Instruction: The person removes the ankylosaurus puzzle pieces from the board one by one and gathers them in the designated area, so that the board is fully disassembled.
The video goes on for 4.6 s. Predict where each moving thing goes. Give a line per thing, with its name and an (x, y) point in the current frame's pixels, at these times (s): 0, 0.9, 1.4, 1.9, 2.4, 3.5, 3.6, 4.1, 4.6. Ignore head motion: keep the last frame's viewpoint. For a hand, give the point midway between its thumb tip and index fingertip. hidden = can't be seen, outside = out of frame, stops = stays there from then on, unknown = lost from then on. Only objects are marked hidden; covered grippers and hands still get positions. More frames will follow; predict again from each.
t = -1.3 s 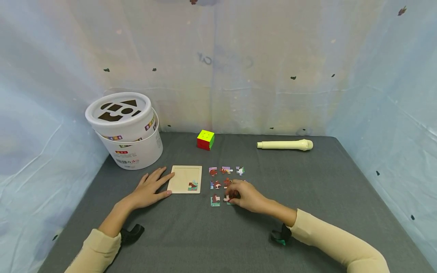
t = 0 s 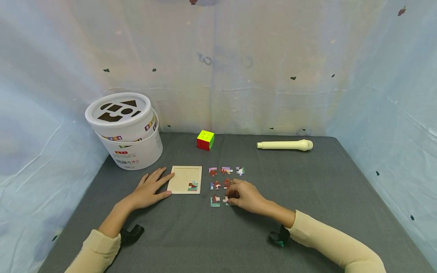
red and teal corner puzzle piece: (193, 187) (193, 187) (193, 187) (193, 187) (193, 187) (211, 191) (219, 190) (242, 194) (244, 199)
right hand: (223, 199) (192, 183) (188, 186) (188, 185) (188, 186) (207, 189) (215, 188) (237, 190) (239, 197)

